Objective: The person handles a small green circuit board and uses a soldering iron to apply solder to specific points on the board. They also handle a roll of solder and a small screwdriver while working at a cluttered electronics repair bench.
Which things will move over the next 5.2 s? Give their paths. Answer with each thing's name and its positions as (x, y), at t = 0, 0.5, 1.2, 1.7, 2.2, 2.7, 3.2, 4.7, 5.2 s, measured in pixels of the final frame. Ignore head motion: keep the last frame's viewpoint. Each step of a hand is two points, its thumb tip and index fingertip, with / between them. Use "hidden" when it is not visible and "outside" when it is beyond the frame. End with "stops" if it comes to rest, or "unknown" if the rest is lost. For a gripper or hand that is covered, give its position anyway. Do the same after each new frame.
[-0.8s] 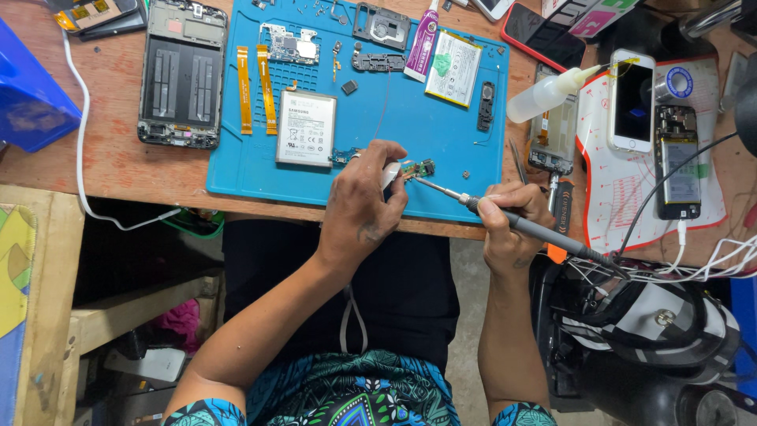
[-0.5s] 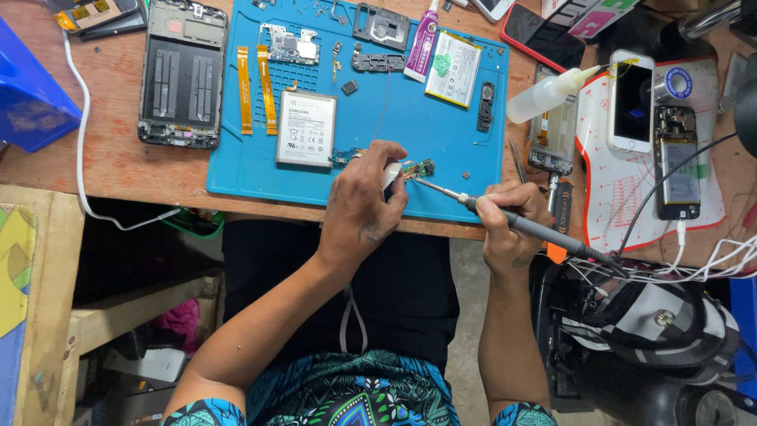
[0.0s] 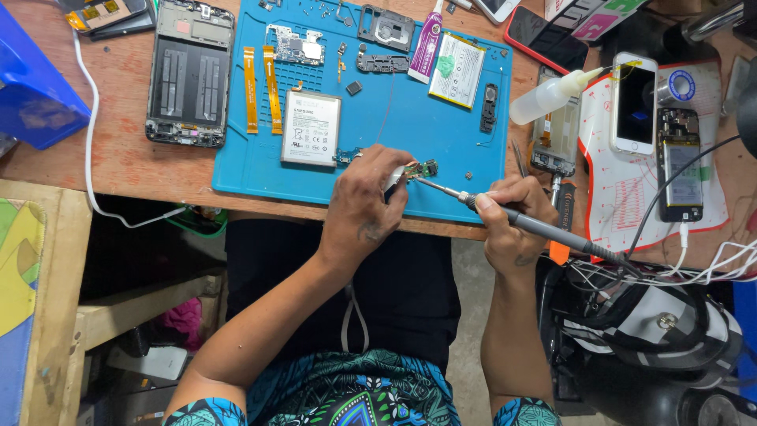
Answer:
grey soldering iron: (526, 222) (525, 217) (525, 217) (525, 216) (526, 216) (523, 222) (525, 216) (531, 217) (579, 242)
small white block with wires: (394, 178) (393, 179) (385, 177) (381, 174) (383, 175) (385, 174) (386, 174) (383, 176) (378, 177)
right hand: (486, 196)/(495, 202) (483, 192)/(495, 198) (483, 190)/(494, 196) (483, 190)/(493, 196) (484, 189)/(494, 195) (482, 192)/(491, 201) (481, 190)/(493, 196) (495, 191)/(506, 197) (576, 235)/(586, 235)

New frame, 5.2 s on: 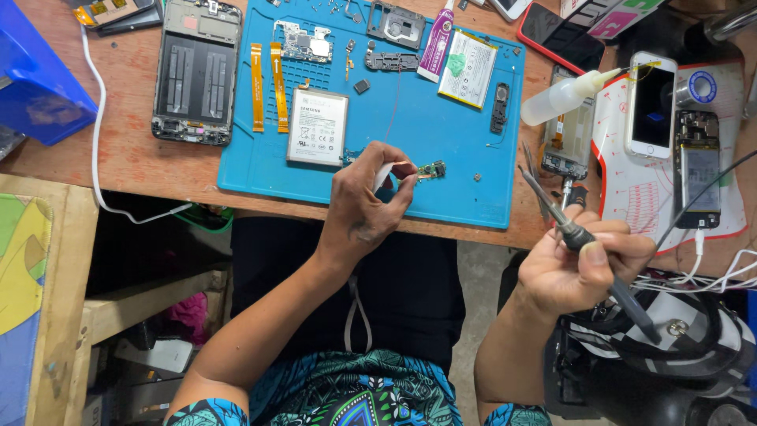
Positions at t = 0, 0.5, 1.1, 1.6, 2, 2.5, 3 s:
grey soldering iron: (588, 247) (580, 240) (575, 219) (535, 230) (531, 228) stops
small white block with wires: (384, 176) (394, 179) stops
right hand: (585, 240)/(595, 240) (580, 211)/(586, 229) (566, 218)/(577, 198) (510, 213)/(520, 213) (501, 208)/(512, 208) stops

